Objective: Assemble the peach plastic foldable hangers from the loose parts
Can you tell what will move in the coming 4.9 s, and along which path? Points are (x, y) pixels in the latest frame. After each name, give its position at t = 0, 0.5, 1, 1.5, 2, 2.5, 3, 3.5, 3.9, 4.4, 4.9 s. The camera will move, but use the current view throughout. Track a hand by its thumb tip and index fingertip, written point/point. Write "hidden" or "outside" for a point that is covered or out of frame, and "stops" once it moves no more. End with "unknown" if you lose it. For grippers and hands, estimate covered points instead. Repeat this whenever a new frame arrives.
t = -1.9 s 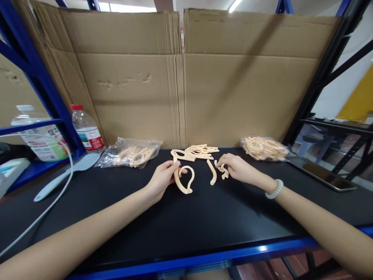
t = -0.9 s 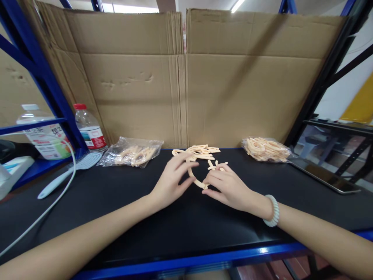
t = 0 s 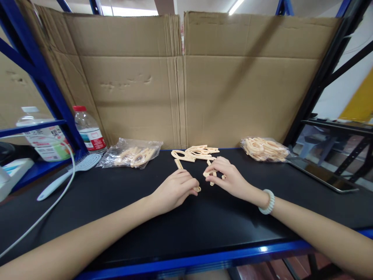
peach hanger hook: (209, 173) (203, 178) (200, 172) stops
peach curved hanger arm: (209, 163) (209, 163) (209, 163) (212, 170) stops
left hand: (197, 189)/(198, 193) (195, 190)/(198, 191) (191, 185)/(194, 187) (191, 186)/(194, 188) (190, 186)/(193, 187) (190, 186)/(193, 187) (191, 186)/(193, 187) (188, 182)/(193, 184) (186, 183)/(192, 186) (184, 176)/(189, 178) (176, 161)/(184, 151)
right hand: (205, 179)/(206, 178) (205, 184)/(202, 181) (205, 185)/(197, 181) (212, 183)/(212, 177) (223, 178)/(219, 169) (219, 179)/(223, 177) (218, 176)/(221, 176) (218, 171)/(216, 174) (221, 166)/(221, 170) stops

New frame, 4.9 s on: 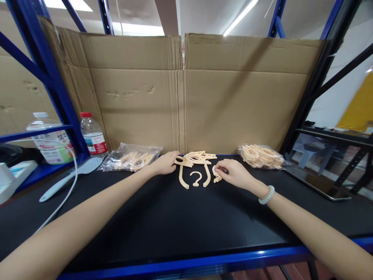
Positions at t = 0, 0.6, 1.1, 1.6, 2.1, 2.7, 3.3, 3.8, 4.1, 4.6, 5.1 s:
peach foldable hanger body: (183, 161) (184, 161) (184, 159) (190, 157) (185, 172) (183, 170) (187, 195) (184, 207) (184, 209) (183, 210) (180, 198)
peach curved hanger arm: hidden hidden hidden (201, 160) (200, 186) (206, 183) (219, 167) (220, 176) (223, 190) (226, 194) (225, 154)
small peach hanger clip: hidden hidden hidden hidden hidden hidden hidden (201, 188) (203, 191) (202, 192) (219, 169)
left hand: (175, 166)/(183, 156) (183, 163)/(185, 157) (179, 162)/(180, 157) (188, 163)/(187, 162) (191, 181)/(186, 179) (194, 173)/(189, 173) (199, 180)/(195, 185) (201, 187)/(199, 200) (202, 190)/(195, 202) (202, 191)/(194, 203) (200, 185)/(199, 194)
right hand: (217, 169)/(217, 173) (218, 168)/(218, 172) (219, 168)/(218, 171) (210, 172)/(207, 162) (204, 178)/(207, 183) (216, 164)/(219, 166) (207, 177)/(208, 174) (203, 185)/(203, 188) (208, 188)/(204, 196) (209, 191)/(202, 199) (220, 165)/(217, 162)

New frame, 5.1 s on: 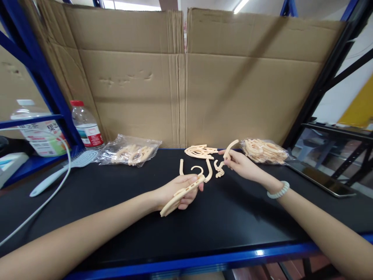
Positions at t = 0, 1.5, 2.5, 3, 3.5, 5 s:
peach foldable hanger body: (181, 195) (190, 186) (182, 176) (183, 176) (183, 177) (192, 183)
peach curved hanger arm: (229, 149) (209, 166) (219, 161) (211, 168) (211, 172) (213, 168)
peach hanger hook: hidden hidden (189, 175) (189, 175) (189, 175) (197, 191)
left hand: (202, 181)/(201, 190) (197, 170)/(202, 177) (185, 164)/(188, 170) (186, 165)/(189, 170) (186, 165)/(189, 170) (198, 176)/(201, 175)
right hand: (223, 160)/(219, 156) (200, 197)/(198, 195) (214, 169)/(211, 171) (206, 177)/(202, 178) (212, 175)/(210, 174) (206, 193)/(197, 190)

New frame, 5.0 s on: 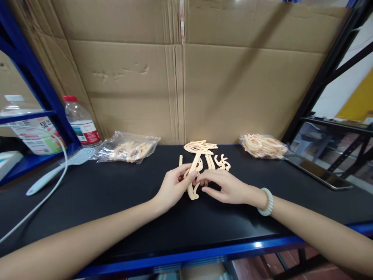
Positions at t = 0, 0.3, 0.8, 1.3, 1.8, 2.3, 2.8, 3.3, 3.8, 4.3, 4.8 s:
peach foldable hanger body: (191, 179) (189, 179) (189, 179) (188, 171) (182, 188) (180, 195) (173, 184) (177, 180) (184, 183) (192, 171) (185, 169)
peach hanger hook: (196, 187) (196, 187) (200, 192) (199, 188) (187, 199) (187, 206) (188, 189) (188, 175) (197, 178) (203, 180) (207, 185)
small peach hanger clip: hidden hidden hidden (209, 159) (203, 176) (205, 181) (222, 151) (224, 162) (228, 164) stops
left hand: (198, 172)/(201, 171) (197, 170)/(198, 172) (196, 169)/(197, 170) (193, 169)/(197, 169) (194, 179)/(197, 174) (195, 178)/(193, 187) (187, 161)/(188, 172) (183, 157)/(183, 166) (187, 158)/(183, 164) (197, 180)/(201, 177) (198, 182)/(197, 187)
right hand: (205, 189)/(197, 186) (203, 190)/(197, 187) (202, 193)/(205, 191) (211, 164)/(210, 160) (203, 176)/(203, 189) (202, 183)/(210, 195) (223, 153)/(221, 157) (223, 162)/(210, 159) (199, 201)/(196, 194) (203, 185)/(205, 183) (200, 193)/(203, 191)

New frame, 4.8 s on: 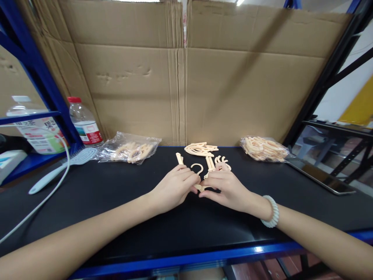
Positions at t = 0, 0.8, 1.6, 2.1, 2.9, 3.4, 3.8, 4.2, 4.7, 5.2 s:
peach curved hanger arm: hidden hidden (185, 168) (186, 163) (184, 160) stops
peach foldable hanger body: (185, 171) (178, 160) (182, 168) (183, 163) (181, 159) stops
peach hanger hook: (206, 187) (212, 176) (203, 171) (196, 166) stops
left hand: (197, 184)/(197, 189) (190, 176)/(192, 183) (191, 185)/(191, 177) (191, 180)/(190, 178) (187, 176)/(188, 175) stops
right hand: (199, 195)/(202, 193) (203, 180)/(203, 182) (202, 176)/(198, 175) (196, 173)/(193, 169) (219, 167)/(216, 160) (224, 172)/(224, 167) (229, 173)/(226, 166) (228, 173)/(226, 168) (221, 173)/(224, 170) (231, 171)/(227, 163)

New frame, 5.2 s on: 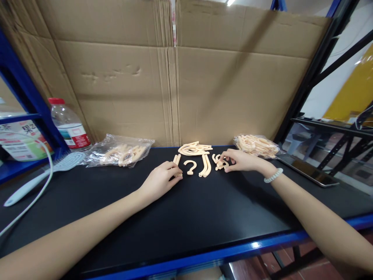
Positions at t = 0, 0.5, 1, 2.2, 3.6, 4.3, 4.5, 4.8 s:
folded peach plastic hanger: (194, 151) (194, 151) (194, 151) (194, 151) (197, 149) (200, 154) (197, 164) (195, 168)
left hand: (182, 176)/(183, 176) (182, 176)/(182, 176) (180, 175)/(181, 176) (180, 176)/(181, 175) (194, 152)/(194, 148) (193, 160)/(194, 156) (190, 173)/(194, 161) (187, 172)/(186, 158)
right hand: (225, 170)/(221, 162) (219, 168)/(217, 158) (203, 175)/(200, 172) (205, 172)/(205, 170) (202, 183)/(207, 184) (210, 149)/(208, 156) (203, 161)/(205, 168) (199, 168)/(205, 176)

